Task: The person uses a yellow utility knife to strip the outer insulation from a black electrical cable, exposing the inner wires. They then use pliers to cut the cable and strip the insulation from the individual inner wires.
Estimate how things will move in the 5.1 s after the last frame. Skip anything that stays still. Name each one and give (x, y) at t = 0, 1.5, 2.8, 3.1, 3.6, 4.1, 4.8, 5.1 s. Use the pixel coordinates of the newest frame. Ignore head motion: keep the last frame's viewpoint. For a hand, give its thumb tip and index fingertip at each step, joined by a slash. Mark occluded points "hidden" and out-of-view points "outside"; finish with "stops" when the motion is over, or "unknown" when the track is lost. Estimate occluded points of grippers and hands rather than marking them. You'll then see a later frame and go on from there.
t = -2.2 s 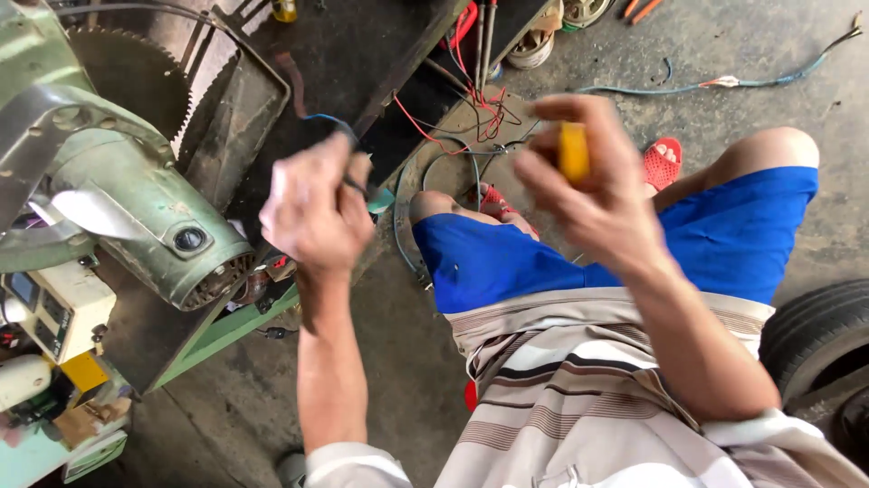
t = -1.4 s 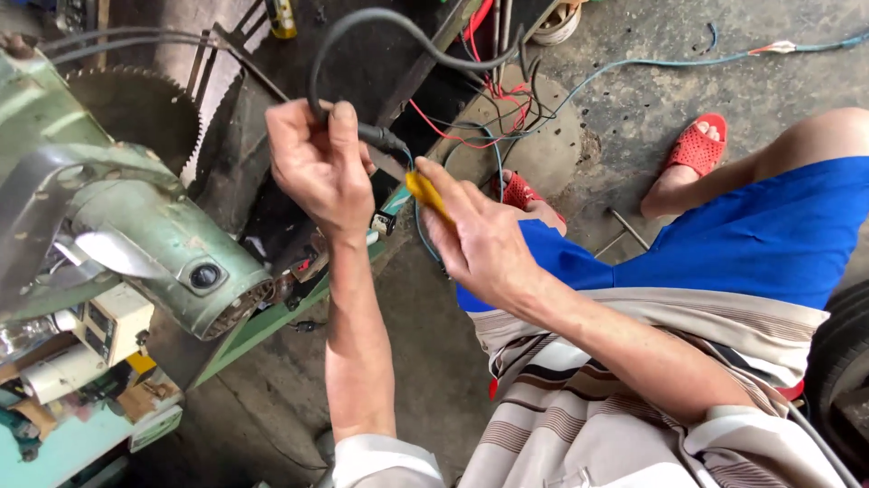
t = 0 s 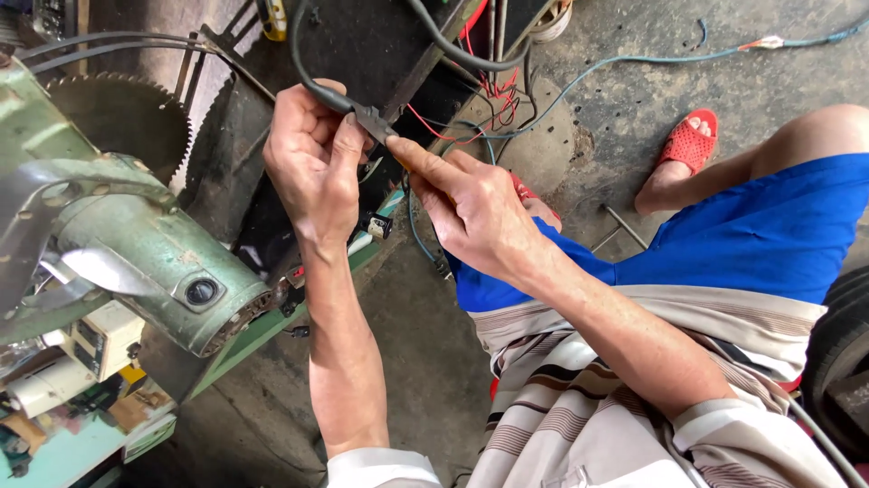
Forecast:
black electrical cable: (320, 92) (320, 89) (319, 76) stops
yellow utility knife: (414, 160) (410, 147) (399, 135) (406, 132) (404, 129) (417, 140) (408, 145) (408, 142)
left hand: (356, 114)/(342, 96) (359, 102)/(344, 90) (359, 100)/(334, 79) (361, 102)/(337, 80) (360, 102)/(335, 83) (359, 106)/(336, 80) stops
right hand: (420, 182)/(395, 137) (422, 175)/(397, 132) (412, 158)/(394, 113) (418, 146)/(394, 115) (412, 142)/(393, 106) (435, 150)/(402, 122) (421, 155)/(394, 127) (420, 159)/(399, 125)

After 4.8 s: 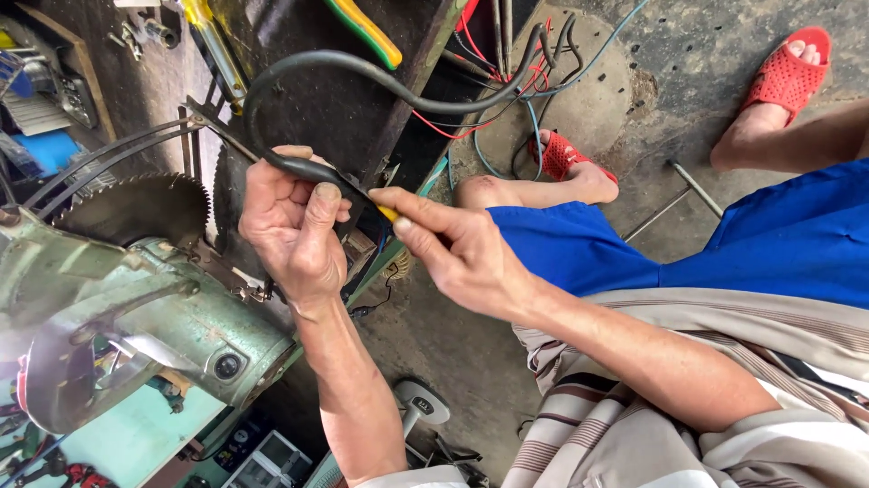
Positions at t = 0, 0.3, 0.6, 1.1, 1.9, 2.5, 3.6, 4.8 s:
black electrical cable: (288, 164) (290, 163) (287, 160) (290, 162) (286, 164) (286, 168) (289, 182) (290, 187)
yellow utility knife: (388, 213) (385, 214) (382, 210) (387, 214) (375, 208) (375, 218) (402, 194) (387, 235)
left hand: (330, 185)/(305, 156) (331, 185)/(310, 154) (326, 181)/(304, 148) (326, 181)/(305, 147) (309, 175)/(300, 151) (304, 180)/(293, 151) (305, 192)/(291, 166) (299, 199)/(296, 171)
right hand: (401, 226)/(375, 192) (400, 232)/(375, 196) (394, 227)/(367, 185) (400, 229)/(372, 187) (387, 222)/(362, 188) (386, 236)/(367, 200) (410, 207)/(384, 171) (387, 250)/(356, 183)

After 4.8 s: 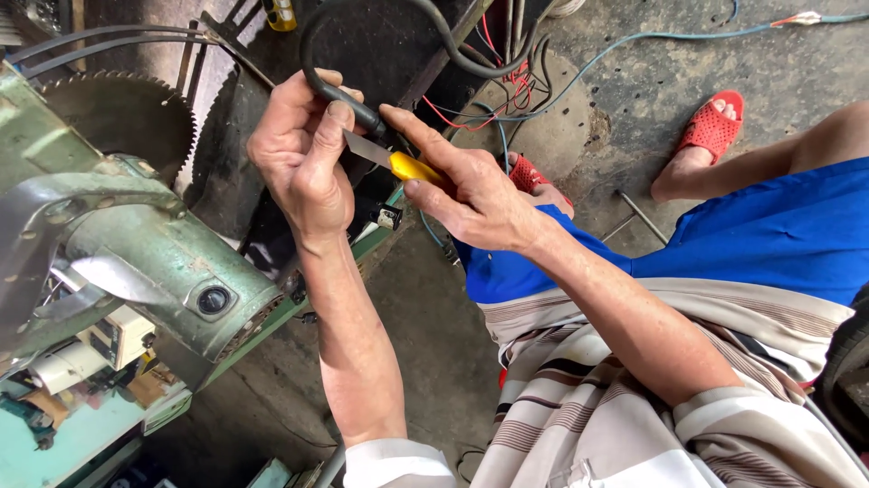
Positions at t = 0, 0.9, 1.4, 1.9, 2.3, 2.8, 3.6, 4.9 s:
black electrical cable: (329, 91) (332, 102) (330, 104) (329, 103) (323, 106) (378, 128) (582, 290) (405, 111)
yellow utility knife: (413, 168) (453, 202) (414, 160) (442, 197) (448, 200) (474, 225) (629, 314) (475, 134)
left hand: (339, 103)/(336, 78) (340, 111)/(339, 87) (336, 114)/(338, 87) (335, 117)/(337, 91) (329, 122)/(334, 95) (399, 156)/(374, 143) (619, 314)/(624, 305) (380, 59)/(371, 71)
right hand: (412, 183)/(389, 109) (410, 147)/(385, 101) (401, 169)/(386, 105) (411, 150)/(388, 104) (418, 143)/(389, 103) (436, 167)/(408, 127) (612, 331)/(627, 250) (418, 111)/(435, 122)

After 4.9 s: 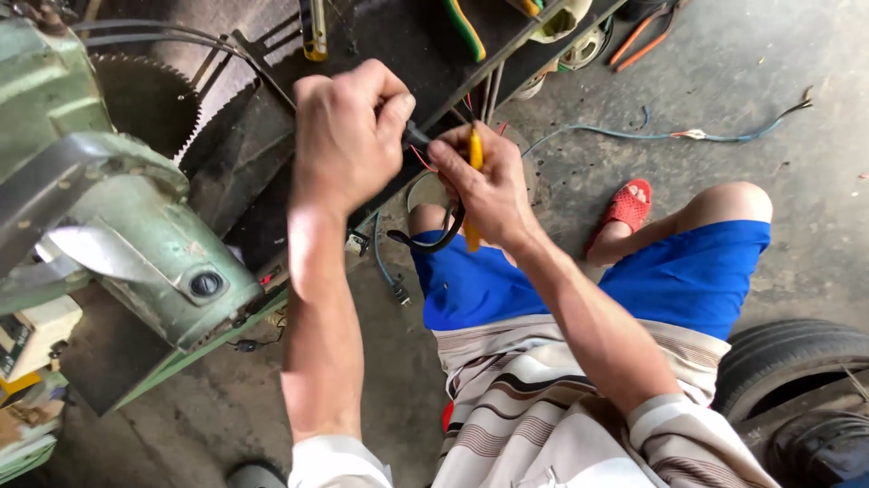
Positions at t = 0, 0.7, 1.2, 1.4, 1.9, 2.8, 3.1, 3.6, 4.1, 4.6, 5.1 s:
black electrical cable: (421, 142) (407, 120) (364, 160) hidden hidden (251, 253) (275, 306) (289, 72) (309, 91) (283, 102) (285, 83)
yellow utility knife: (474, 169) (461, 171) (220, 30) outside outside (221, 117) (282, 190) (390, 72) (385, 97) outside (310, 45)
green circular saw: (95, 197) (95, 197) (95, 197) (102, 176) (88, 181) (11, 195) stops
left hand: (408, 98)/(399, 106) (411, 114)/(404, 87) (349, 161)/(359, 139) (371, 245)/(383, 225) (189, 327)/(210, 311) (259, 262)/(253, 247) (274, 327)/(276, 295) (194, 70)/(288, 58) (288, 94)/(258, 113) (264, 111)/(278, 118) (274, 123)/(304, 126)
right hand: (433, 143)/(441, 155) (403, 166)/(410, 173) (156, 103)/outside outside outside (195, 143)/(163, 132) (251, 226)/(244, 191) (339, 91)/(360, 112) (357, 94)/(374, 119) (321, 17)/(330, 48) (273, 82)/(270, 69)

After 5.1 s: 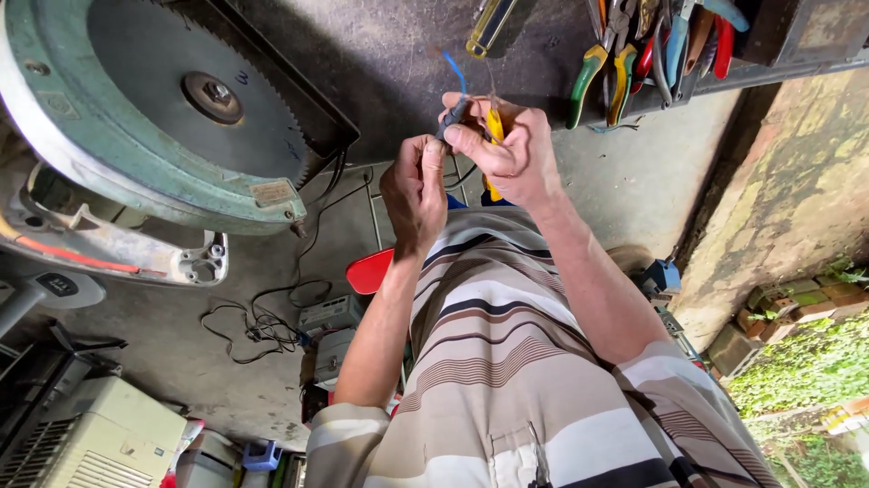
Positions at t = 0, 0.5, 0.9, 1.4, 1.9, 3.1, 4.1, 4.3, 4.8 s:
black electrical cable: (449, 125) (439, 114) (444, 108) (433, 130) (434, 103) (433, 96) (436, 93) (435, 93) (429, 104)
yellow utility knife: (494, 133) (484, 126) (483, 159) (616, 217) (496, 148) (469, 139) (468, 134) (467, 130) (474, 135)
left hand: (427, 149)/(441, 153) (434, 123)/(433, 129) (442, 117)/(432, 125) (420, 136)/(445, 162) (428, 119)/(422, 151) (420, 119)/(430, 152) stops
right hand: (448, 129)/(445, 108) (454, 107)/(459, 116) (460, 146)/(461, 167) (589, 210)/(626, 206) (472, 155)/(487, 120) (441, 127)/(472, 140) (436, 119)/(458, 127) (436, 116)/(458, 124) (437, 134)/(459, 132)

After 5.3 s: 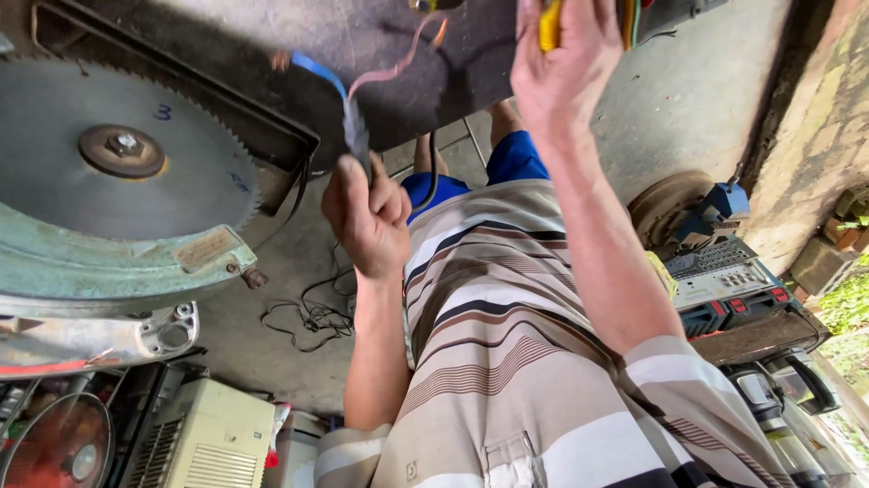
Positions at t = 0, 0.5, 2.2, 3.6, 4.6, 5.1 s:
black electrical cable: (358, 146) (374, 183) (396, 170) (421, 195) (413, 212) (446, 206)
yellow utility knife: (550, 24) (515, 71) (588, 128) stops
blue-handled cutting pliers: outside outside hidden (479, 185) (464, 199) (485, 198)
left hand: (350, 160)/(366, 206) (388, 210)/(397, 204) (398, 193)/(423, 190) (416, 209)/(439, 191) (407, 225)/(428, 190) (433, 217)/(454, 189)
right hand: outside/(542, 14) (499, 57)/(512, 37) unknown

